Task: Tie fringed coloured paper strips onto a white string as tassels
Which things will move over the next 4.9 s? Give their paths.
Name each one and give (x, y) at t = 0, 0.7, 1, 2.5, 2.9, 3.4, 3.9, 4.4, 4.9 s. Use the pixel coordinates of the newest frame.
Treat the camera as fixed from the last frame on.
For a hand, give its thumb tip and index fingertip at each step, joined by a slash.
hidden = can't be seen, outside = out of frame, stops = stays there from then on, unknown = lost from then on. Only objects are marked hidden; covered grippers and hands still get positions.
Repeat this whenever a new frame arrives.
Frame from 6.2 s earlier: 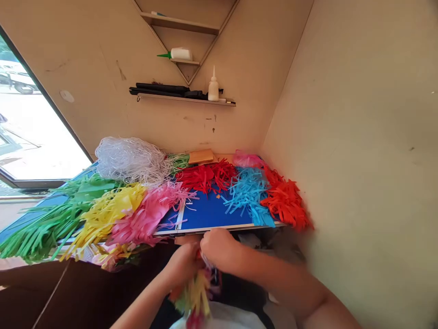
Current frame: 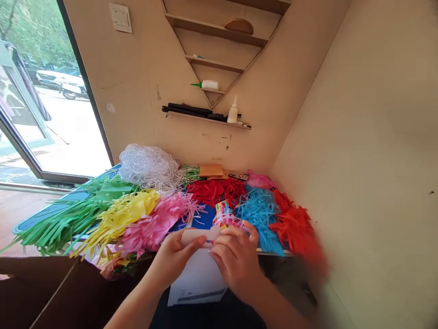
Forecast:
white printed flat packaging box: (198, 270) (223, 287) (225, 292) (209, 278) (212, 277) (215, 328) (203, 310) (196, 307) (196, 304)
left hand: (208, 238)/(207, 239) (212, 249)/(213, 250) (213, 256)/(211, 258) (186, 256)/(181, 264) (187, 257)/(184, 261) unknown
right hand: (217, 253)/(213, 257) (234, 265)/(233, 254) (233, 263)/(236, 248) (206, 263)/(217, 242) (198, 292)/(191, 287) outside/(199, 290) outside outside outside/(197, 325)

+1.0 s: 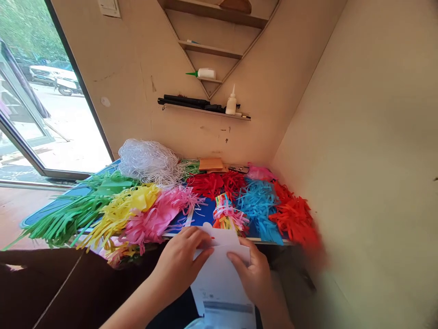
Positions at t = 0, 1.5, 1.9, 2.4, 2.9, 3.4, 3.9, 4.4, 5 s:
white printed flat packaging box: (222, 279) (207, 266) (209, 265) (212, 311) (200, 296) (194, 293) (194, 290) (194, 287) (232, 276)
left hand: (211, 246)/(209, 247) (184, 246)/(180, 253) (184, 247)/(182, 251) unknown
right hand: (231, 252)/(233, 238) (204, 252)/(215, 233) (195, 279)/(189, 275) outside/(197, 278) outside/(206, 319) outside/(201, 316) (194, 316)/(195, 309) (210, 293)/(211, 296) (264, 256)/(265, 264)

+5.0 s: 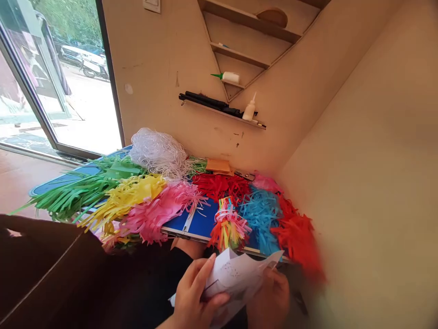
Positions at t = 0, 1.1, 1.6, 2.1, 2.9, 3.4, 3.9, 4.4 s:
white printed flat packaging box: (233, 283) (229, 292) (208, 313) (195, 256) (186, 226) (216, 223) (208, 316) (227, 277)
left hand: (224, 292)/(215, 256) (195, 291)/(191, 290) unknown

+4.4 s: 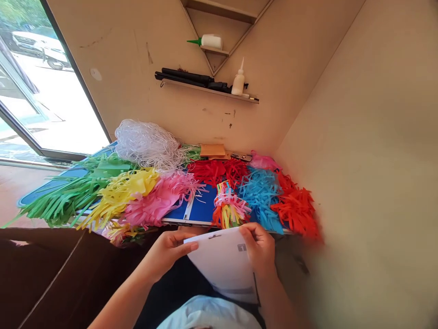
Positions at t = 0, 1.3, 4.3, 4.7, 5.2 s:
white printed flat packaging box: (226, 262) (225, 273) (202, 293) (207, 293) (213, 293)
tan paper sheet: (213, 150) (213, 150) (216, 258) (221, 266) (227, 277)
left hand: (199, 245)/(204, 241) (197, 234)/(208, 236) (172, 272)/(188, 274) unknown
right hand: (241, 227)/(239, 233) (245, 237)/(241, 238) (239, 238)/(235, 240) (277, 249)/(252, 228) (264, 241)/(241, 240)

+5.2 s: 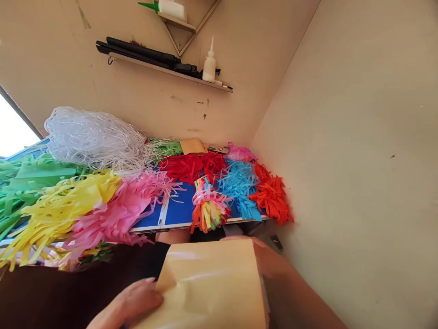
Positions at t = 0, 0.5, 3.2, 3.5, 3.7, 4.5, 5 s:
white printed flat packaging box: (195, 304) (201, 300) hidden outside outside (219, 320) (215, 323)
tan paper sheet: (209, 285) (237, 207) (199, 265) (192, 277) (199, 262) (202, 276) (192, 283)
right hand: (245, 238)/(223, 239) (245, 246)/(237, 230) (237, 262)/(228, 243) (226, 277)/(219, 259) (227, 281)/(218, 264) (233, 256)/(221, 250) (208, 296)/(204, 289)

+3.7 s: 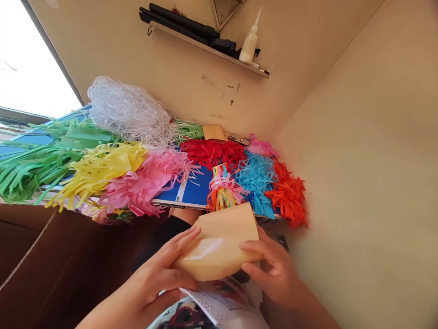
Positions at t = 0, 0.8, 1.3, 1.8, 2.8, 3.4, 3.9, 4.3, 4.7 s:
white printed flat packaging box: (222, 306) (229, 299) (229, 301) (225, 315) (233, 303) (231, 299) (234, 303) (230, 300) (228, 300)
tan paper sheet: (219, 243) (219, 257) (211, 261) (206, 264) (208, 266) (206, 266) (208, 268) (204, 265) (205, 266)
left hand: (182, 285)/(197, 282) (177, 290)/(192, 279) (186, 293)/(205, 288) (192, 303)/(209, 298) (198, 293)/(216, 300) (201, 291)/(218, 298) (203, 292)/(220, 300) (202, 291)/(218, 297) (202, 290)/(219, 295)
right hand: (243, 268)/(237, 249) (250, 246)/(237, 237) (225, 276)/(221, 269) (214, 271)/(218, 272) (216, 270)/(217, 268) (215, 276)/(210, 269) (214, 271)/(218, 268) (220, 269)/(210, 270) (224, 274)/(214, 277)

